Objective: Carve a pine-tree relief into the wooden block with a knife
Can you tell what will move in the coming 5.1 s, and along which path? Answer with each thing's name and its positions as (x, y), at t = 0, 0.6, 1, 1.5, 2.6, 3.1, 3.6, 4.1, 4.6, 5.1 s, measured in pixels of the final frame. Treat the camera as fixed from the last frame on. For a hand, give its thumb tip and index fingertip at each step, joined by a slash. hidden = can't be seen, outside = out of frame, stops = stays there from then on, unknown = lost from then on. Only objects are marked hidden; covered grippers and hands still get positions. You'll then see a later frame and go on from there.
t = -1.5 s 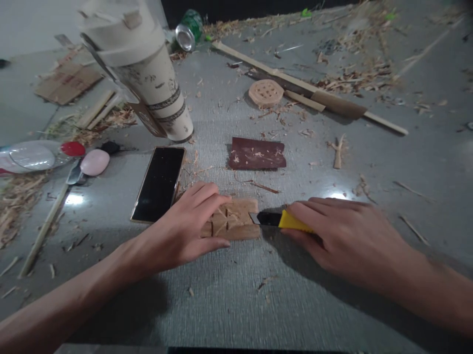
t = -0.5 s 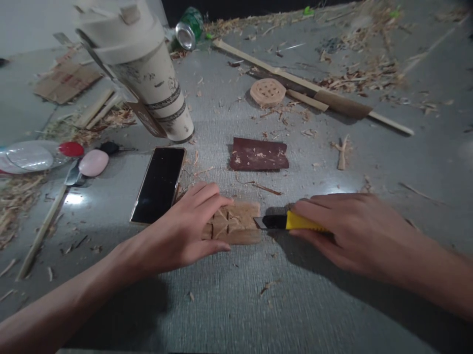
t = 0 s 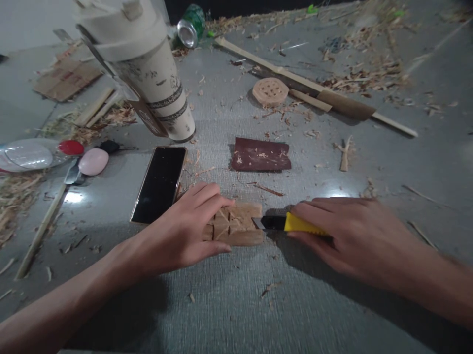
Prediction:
left hand: (230, 244)/(233, 210) (234, 246)/(234, 218) (231, 246)/(234, 215) (226, 243)/(233, 210) (231, 244)/(233, 213) (234, 246)/(233, 219) (232, 245)/(232, 214) (234, 247)/(232, 219) (235, 247)/(232, 218) (236, 248)/(231, 222)

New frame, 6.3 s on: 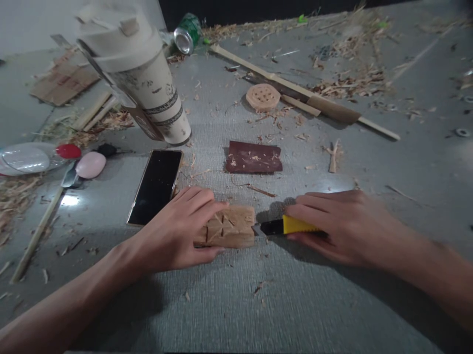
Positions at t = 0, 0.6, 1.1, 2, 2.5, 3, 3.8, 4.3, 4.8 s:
yellow and black utility knife: (295, 225) (295, 223) (294, 223) (293, 221) (298, 205) (293, 231) (290, 232) (289, 229) (294, 225)
left hand: (218, 238)/(228, 210) (217, 239)/(227, 210) (220, 241)/(229, 212) (226, 247)/(228, 215) (224, 252)/(230, 219) (224, 252)/(230, 216) (226, 251)/(230, 221) (222, 252)/(228, 217) (220, 249)/(228, 216)
right hand: (291, 228)/(297, 228) (295, 225)/(295, 225) (294, 225)/(294, 225) (292, 225)/(290, 223) (296, 211)/(295, 209) (295, 233)/(293, 235) (288, 234)/(290, 239) (286, 232)/(291, 235) (293, 230)/(295, 230)

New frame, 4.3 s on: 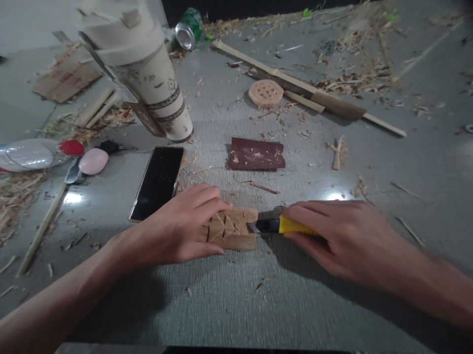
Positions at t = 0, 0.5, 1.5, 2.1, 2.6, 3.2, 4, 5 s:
carved rectangular wooden block: (225, 229) (224, 230) (225, 231) (225, 231) (225, 231) (231, 243) (229, 241) (232, 232)
yellow and black utility knife: (292, 226) (297, 222) (293, 230) (291, 220) (295, 229) (308, 199) (294, 235) (293, 228)
left hand: (225, 249)/(230, 214) (222, 246)/(230, 213) (221, 248)/(230, 214) (226, 249)/(227, 219) (225, 248)/(228, 216) (226, 258)/(233, 227) (224, 253)/(232, 224) (231, 245)/(234, 215)
right hand: (289, 229)/(294, 232) (296, 227)/(298, 227) (292, 233)/(294, 234) (291, 220)/(291, 220) (294, 232)/(287, 228) (303, 204)/(303, 200) (295, 237)/(291, 235) (293, 229)/(293, 229)

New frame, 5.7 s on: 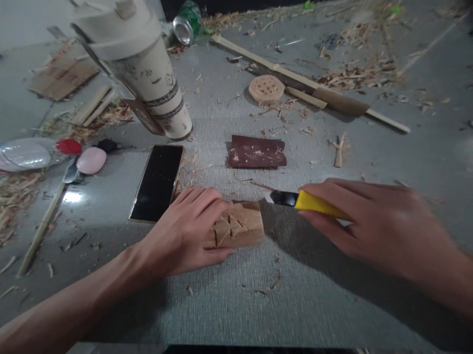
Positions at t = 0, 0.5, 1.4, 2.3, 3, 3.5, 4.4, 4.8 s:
yellow and black utility knife: (309, 203) (303, 230) (296, 228) (305, 201) (297, 221) (296, 220) (294, 218) (294, 213)
left hand: (229, 238)/(231, 211) (230, 240)/(231, 211) (233, 238)/(229, 216) (230, 235)/(230, 212) (227, 228)/(227, 208) stops
right hand: (308, 207)/(309, 200) (298, 235)/(309, 234) (293, 230)/(307, 240) (300, 204)/(309, 205) (292, 225)/(305, 228) (290, 224)/(304, 228) (285, 221)/(298, 223) (286, 216)/(297, 220)

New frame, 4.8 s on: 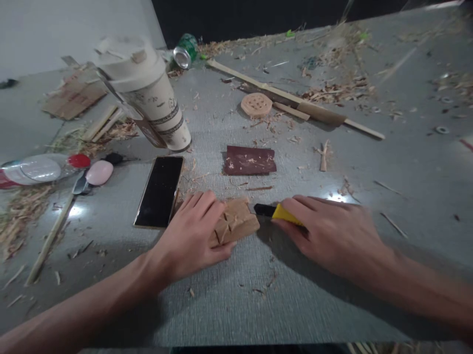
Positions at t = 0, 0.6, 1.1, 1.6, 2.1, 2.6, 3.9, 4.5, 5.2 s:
yellow and black utility knife: (285, 214) (289, 219) (289, 217) (291, 205) (299, 193) (296, 195) stops
left hand: (225, 234)/(224, 219) (224, 236)/(225, 215) (226, 236)/(226, 217) (225, 235)/(224, 217) (224, 237)/(223, 218) (227, 235)/(234, 212) (236, 265)/(245, 256) (235, 264)/(252, 235) (234, 250)/(251, 246)
right hand: (278, 217)/(289, 221) (281, 222)/(294, 224) (281, 219)/(294, 222) (287, 205)/(299, 207) (290, 196)/(300, 198) (288, 200)/(296, 198) stops

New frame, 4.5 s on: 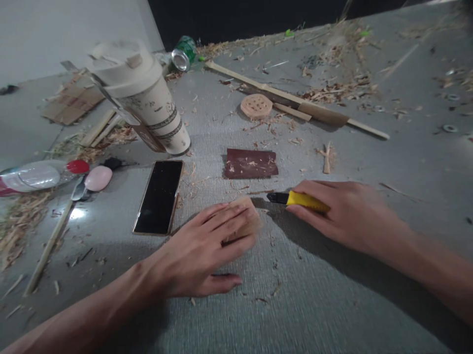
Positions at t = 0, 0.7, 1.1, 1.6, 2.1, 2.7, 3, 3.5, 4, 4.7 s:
left hand: (238, 271)/(254, 240) (236, 257)/(254, 253) (238, 250)/(257, 247) (241, 259)/(255, 250) (241, 278)/(256, 260) (244, 309)/(258, 278) (247, 300)/(259, 272) (241, 286)/(247, 283) (233, 247)/(240, 237) (233, 243)/(241, 233)

